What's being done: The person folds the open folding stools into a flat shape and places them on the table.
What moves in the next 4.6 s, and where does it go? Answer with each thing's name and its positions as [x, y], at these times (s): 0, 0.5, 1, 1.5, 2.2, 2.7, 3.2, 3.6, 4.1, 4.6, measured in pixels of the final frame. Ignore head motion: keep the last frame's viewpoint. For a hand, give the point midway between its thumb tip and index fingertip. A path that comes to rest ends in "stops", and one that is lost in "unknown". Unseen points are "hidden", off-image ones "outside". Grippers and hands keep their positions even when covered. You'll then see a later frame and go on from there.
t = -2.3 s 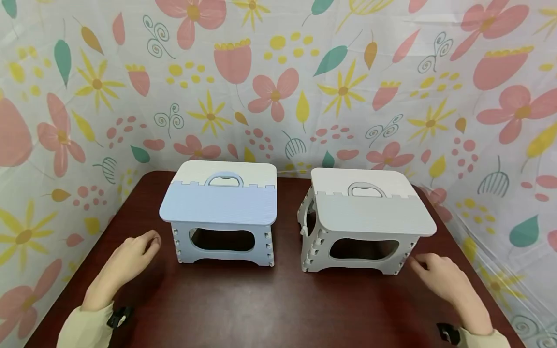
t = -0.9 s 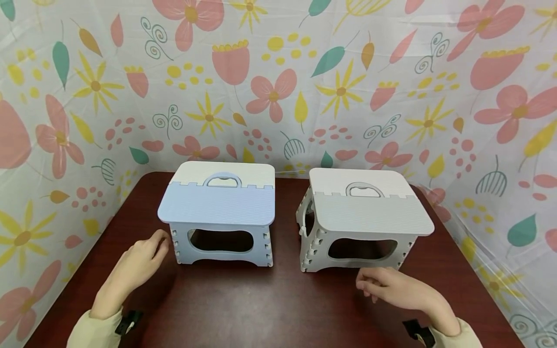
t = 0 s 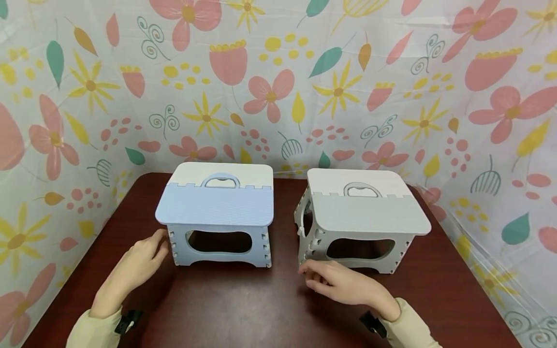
left hand: [177, 238] [174, 233] [179, 233] [194, 239] [197, 249] [199, 245] stops
right hand: [312, 278] [299, 267] [289, 250] [281, 245] [269, 240] [265, 242] [262, 239] [262, 242] [263, 244] [263, 247]

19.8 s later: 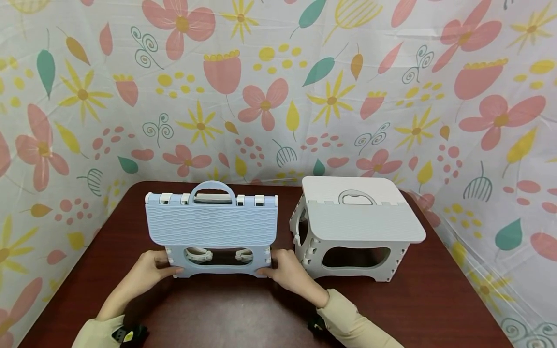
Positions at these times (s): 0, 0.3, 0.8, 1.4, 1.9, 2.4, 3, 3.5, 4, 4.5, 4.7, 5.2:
left hand: [194, 266] [193, 266] [193, 266] [194, 267] [194, 267] [193, 265] [186, 254] [191, 251] [197, 252] stops
right hand: [266, 269] [267, 270] [267, 270] [268, 271] [267, 271] [268, 271] [275, 271] [276, 255] [272, 257] stops

